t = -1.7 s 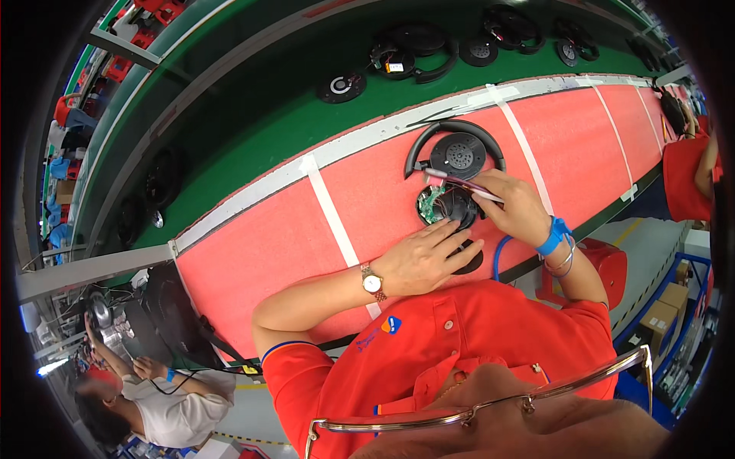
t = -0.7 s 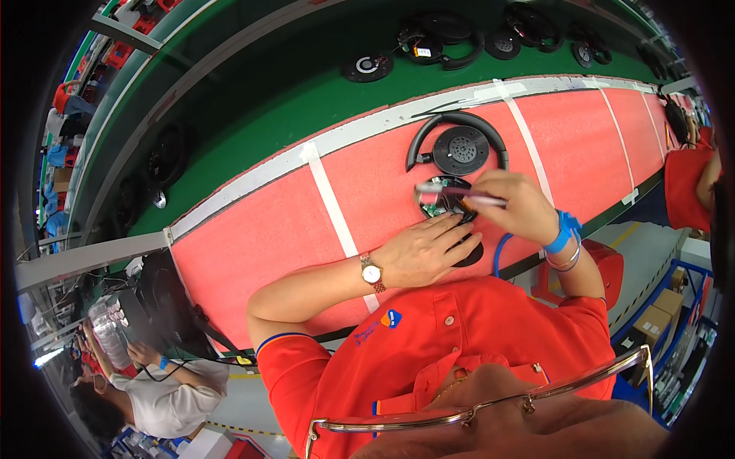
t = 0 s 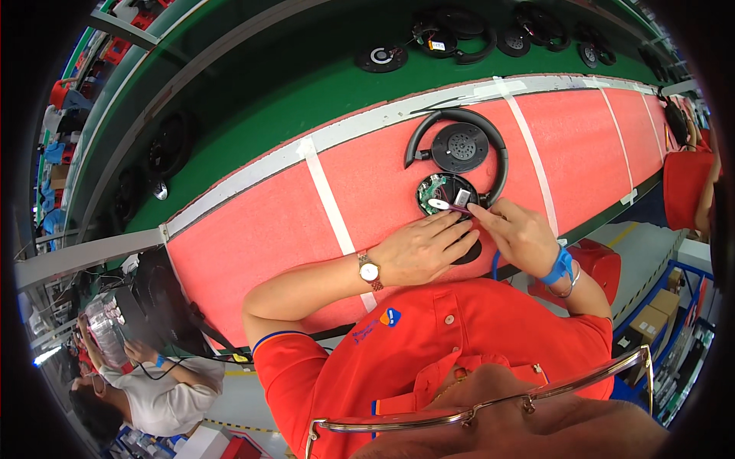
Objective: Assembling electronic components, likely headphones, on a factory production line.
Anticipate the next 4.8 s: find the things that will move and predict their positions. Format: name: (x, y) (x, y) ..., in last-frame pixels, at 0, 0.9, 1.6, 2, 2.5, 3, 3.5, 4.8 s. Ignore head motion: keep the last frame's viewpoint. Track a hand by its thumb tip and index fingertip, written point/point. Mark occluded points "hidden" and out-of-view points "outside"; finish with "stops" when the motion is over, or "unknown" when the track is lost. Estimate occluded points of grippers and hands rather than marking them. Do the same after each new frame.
pink and white toothbrush: (462, 209) (462, 200) (514, 125) (500, 97) (407, 58) (436, 42) (431, 63) (496, 118)
black headphones with open earcup: (458, 162) (458, 162) (458, 162) (452, 149) (366, 81) (380, 37) stops
round black earcup speaker cover: (466, 250) (466, 250) (466, 250) (456, 232) (369, 141) (313, 91) (339, 74) (339, 74)
black headphones with open earcup: (170, 143) (170, 143) (170, 143) (170, 143) (170, 143) (170, 143) (170, 143) (467, 180)
left hand: (450, 255)/(476, 233) (450, 255)/(475, 232) (450, 254)/(472, 232) (443, 236)/(454, 224) (302, 116)/(302, 118) (297, 123)/(282, 93) (210, 139)/(196, 126) (403, 236)/(415, 196)
right hand: (497, 222)/(476, 202) (495, 220)/(476, 194) (512, 150)/(513, 122) (491, 119)/(485, 114) (409, 89)/(411, 77) (414, 36)/(410, 37) (410, 66)/(401, 59) (487, 132)/(486, 143)

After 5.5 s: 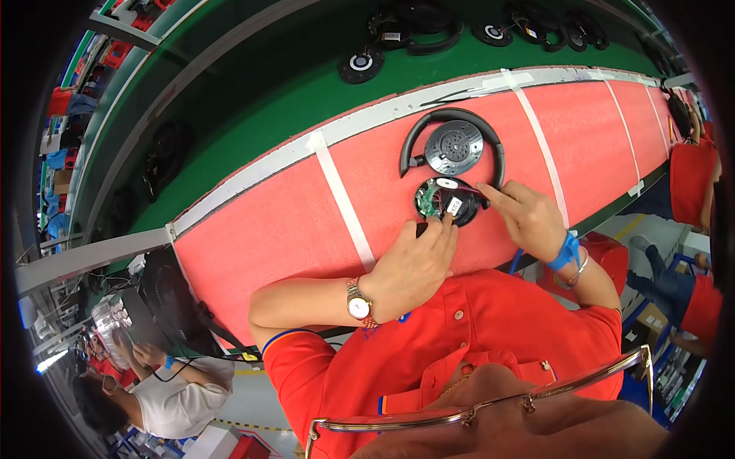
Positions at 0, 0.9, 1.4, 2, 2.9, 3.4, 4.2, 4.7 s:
pink and white toothbrush: (473, 190) (466, 204) (509, 133) (491, 73) (406, 51) (389, 83) (449, 52) (522, 94)
black headphones with open earcup: (454, 163) (454, 163) (454, 163) (404, 121) (287, 57) stops
round black earcup speaker cover: (423, 231) (423, 233) (421, 234) (366, 171) (299, 100) (312, 95) stops
black headphones with open earcup: (164, 155) (164, 155) (164, 155) (164, 155) (164, 155) (192, 124) (356, 82) (478, 154)
round black earcup speaker cover: (150, 188) (150, 188) (150, 188) (150, 188) (150, 188) (150, 188) (303, 98) (398, 155)
left hand: (446, 269)/(450, 227) (446, 270)/(452, 227) (440, 264)/(450, 225) (346, 194)/(356, 170) (306, 109)/(284, 84) (231, 117)/(218, 116) (296, 115)/(385, 103) (391, 134)/(403, 114)
right hand: (504, 210)/(482, 188) (499, 226)/(475, 201) (509, 155)/(507, 128) (469, 118)/(458, 101) (389, 53)/(387, 45) (372, 102)/(363, 99) (429, 66)/(425, 66) (509, 118)/(485, 101)

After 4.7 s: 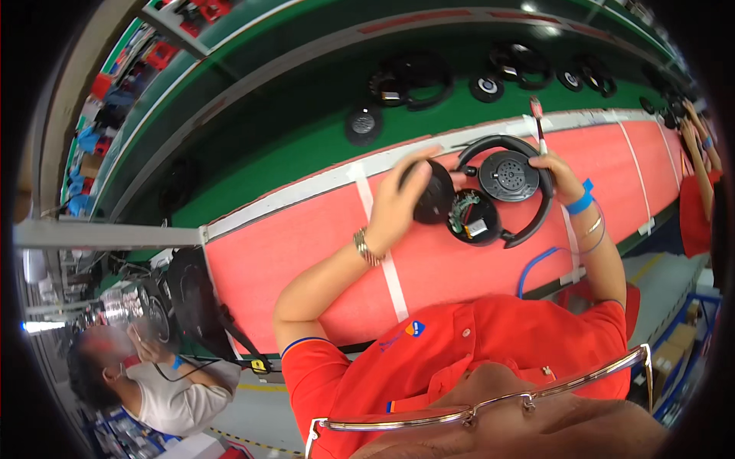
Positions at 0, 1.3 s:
pink and white toothbrush: (541, 138) (504, 223)
round black earcup speaker cover: (427, 192) (487, 292)
left hand: (426, 170)/(436, 153) (474, 284)/(503, 271)
right hand: (529, 160)/(508, 144) (524, 259)/(506, 235)

